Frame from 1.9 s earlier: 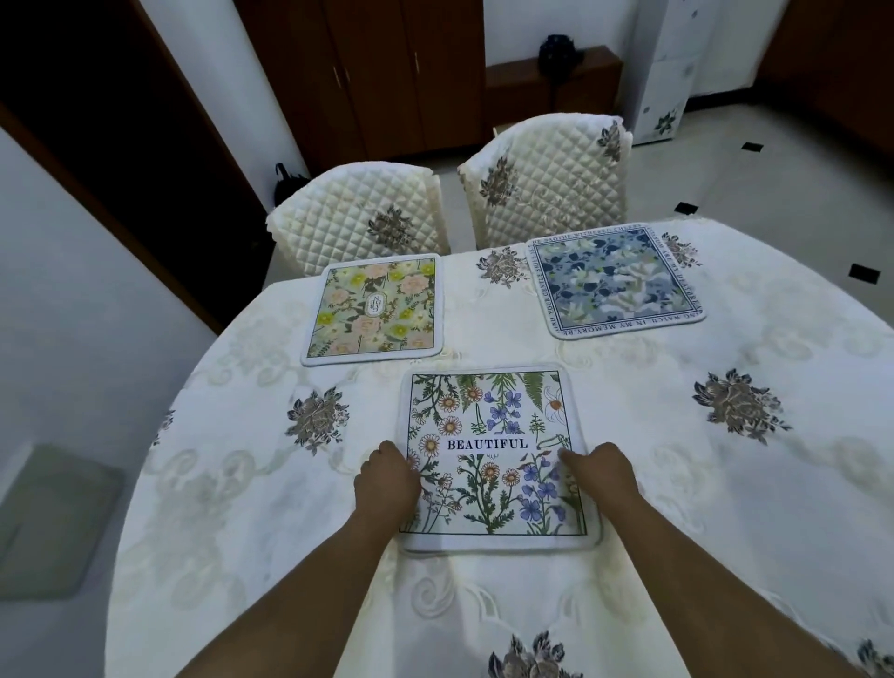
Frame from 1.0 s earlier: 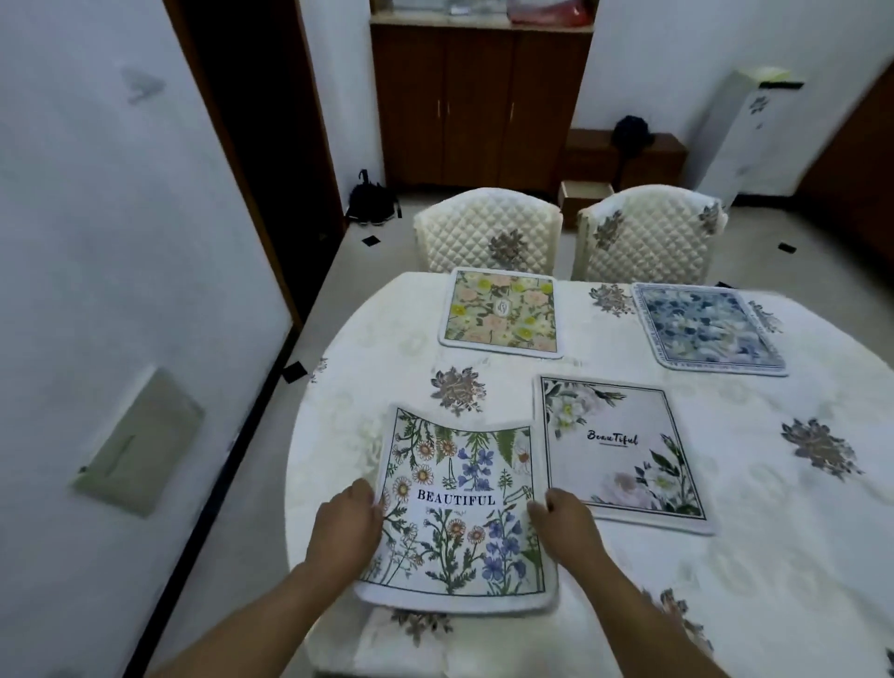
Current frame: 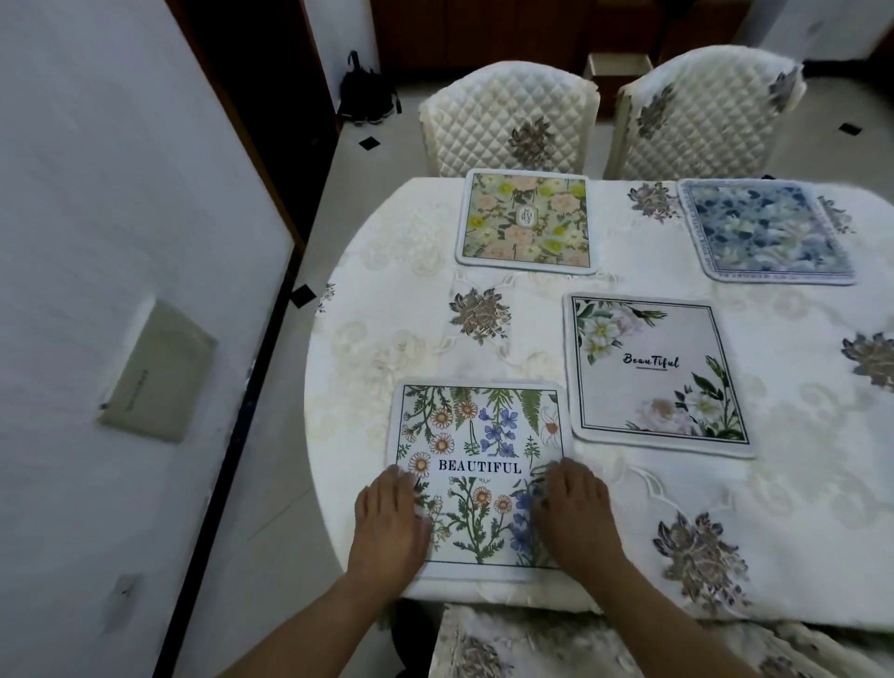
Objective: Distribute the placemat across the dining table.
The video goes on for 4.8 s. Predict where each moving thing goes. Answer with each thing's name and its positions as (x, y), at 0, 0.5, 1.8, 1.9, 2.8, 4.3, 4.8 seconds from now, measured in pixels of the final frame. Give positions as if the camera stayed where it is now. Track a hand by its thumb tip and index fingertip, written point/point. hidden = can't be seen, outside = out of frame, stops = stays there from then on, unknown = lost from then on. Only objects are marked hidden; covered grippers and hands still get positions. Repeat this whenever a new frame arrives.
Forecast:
left hand: (420, 522)/(407, 485) (433, 545)/(421, 494) (430, 423)/(417, 386) (427, 441)/(414, 401) (432, 520)/(434, 492) (611, 422)/(601, 405) (615, 386)/(585, 368)
right hand: (545, 509)/(556, 481) (496, 548)/(502, 495) (528, 414)/(544, 379) (530, 431)/(548, 394) (620, 560)/(628, 548) (804, 444)/(802, 433) (730, 415)/(742, 396)

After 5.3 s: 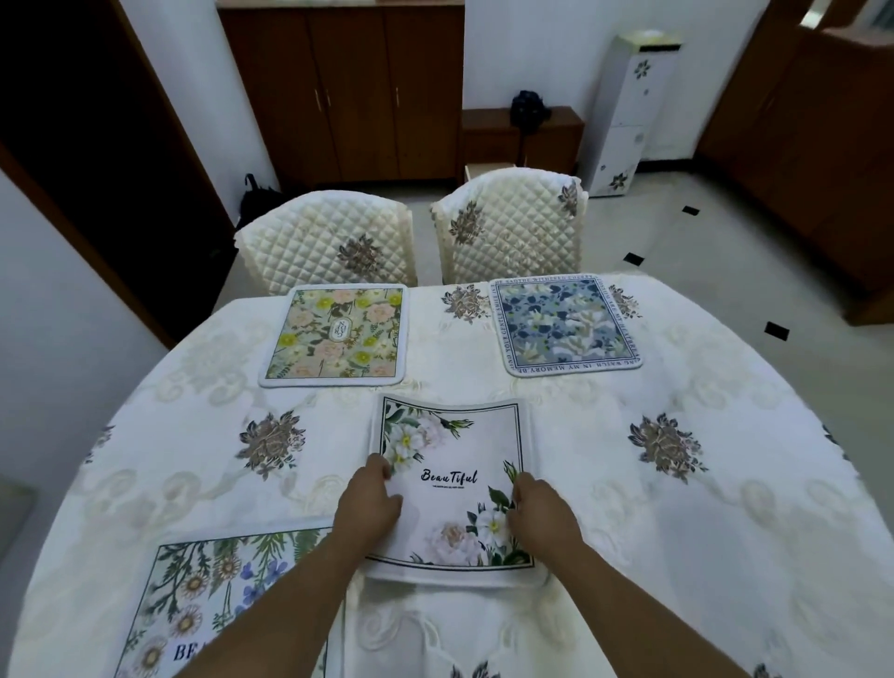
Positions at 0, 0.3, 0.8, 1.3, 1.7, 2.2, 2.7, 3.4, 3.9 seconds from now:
pale placemat with white roses and script lettering: (451, 484) (500, 488) (659, 557) (714, 617) (682, 623) (681, 621) (672, 619) stops
left hand: (396, 500)/(387, 478) (444, 499)/(434, 476) (614, 578)/(601, 547) (671, 660)/(658, 628) outside/(599, 662) outside/(646, 638) (609, 675)/(583, 622) (596, 543)/(568, 503) (626, 667)/(573, 625)
right hand: (521, 511)/(520, 504) (572, 506)/(577, 502) (770, 589)/(763, 573) outside/(843, 660) outside outside/(671, 657) (775, 674)/(749, 610) (707, 537)/(700, 490) (770, 643)/(754, 598)

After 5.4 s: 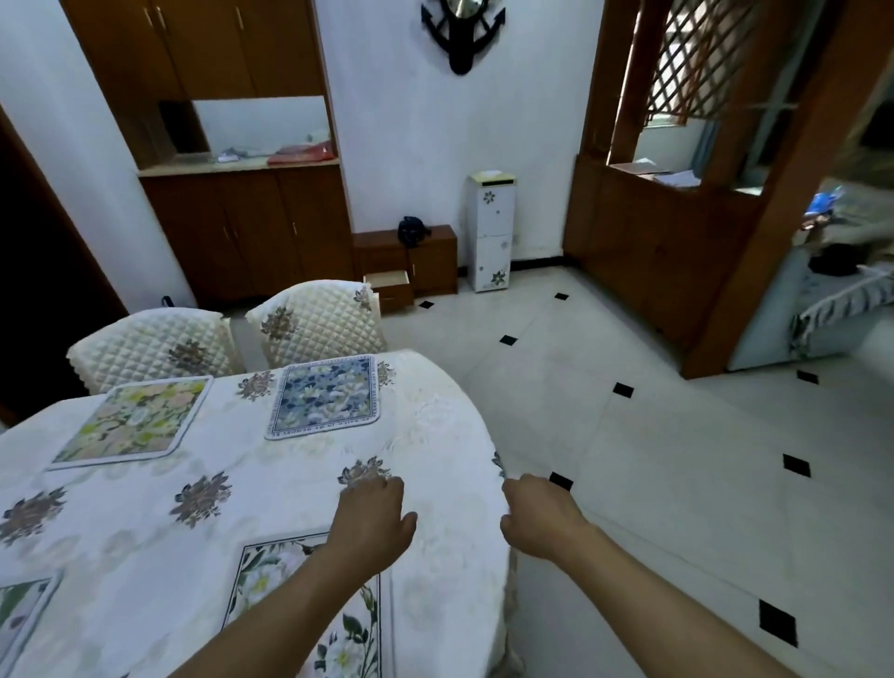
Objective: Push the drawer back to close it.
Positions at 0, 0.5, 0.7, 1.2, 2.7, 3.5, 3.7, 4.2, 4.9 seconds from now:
left hand: (414, 507)/(396, 502) (505, 433)/(487, 428) (543, 408)/(524, 403) (583, 357)/(565, 356) (482, 247)/(472, 250) (426, 216)/(418, 218) (415, 211)/(408, 212) (387, 204)/(380, 206) (369, 207)/(366, 209)
right hand: (514, 511)/(517, 507) (577, 437)/(586, 435) (612, 405)/(623, 402) (643, 351)/(654, 349) (510, 239)/(514, 236) (450, 214)/(452, 216) (438, 212)/(439, 214) (408, 205)/(408, 207) (394, 211)/(395, 213)

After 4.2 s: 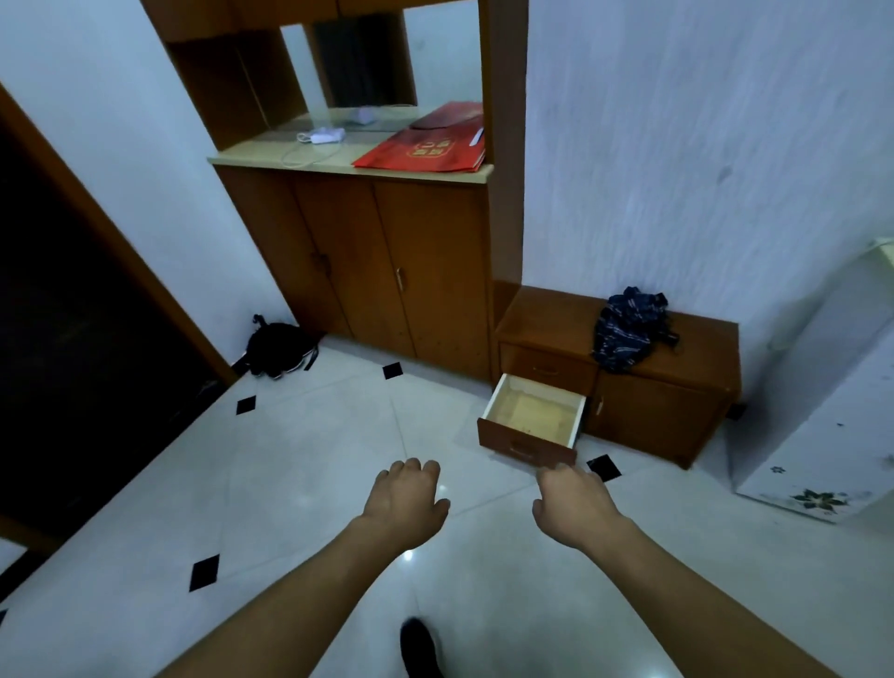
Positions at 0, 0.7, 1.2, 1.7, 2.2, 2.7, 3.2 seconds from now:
small wooden drawer with metal handle: (532, 421) (532, 421) (532, 421) (532, 421) (537, 414) (543, 401) (543, 398)
left hand: (445, 497)/(428, 480) (480, 354)/(475, 349) (515, 383)/(510, 380) (502, 426)/(498, 425) (506, 421)/(504, 419) (517, 391)/(514, 392) (520, 392)/(517, 384)
right hand: (542, 495)/(545, 486) (543, 383)/(550, 381) (556, 407)/(560, 407) (534, 437)/(539, 438) (542, 438)/(544, 437) (557, 400)/(555, 403) (555, 394)/(557, 396)

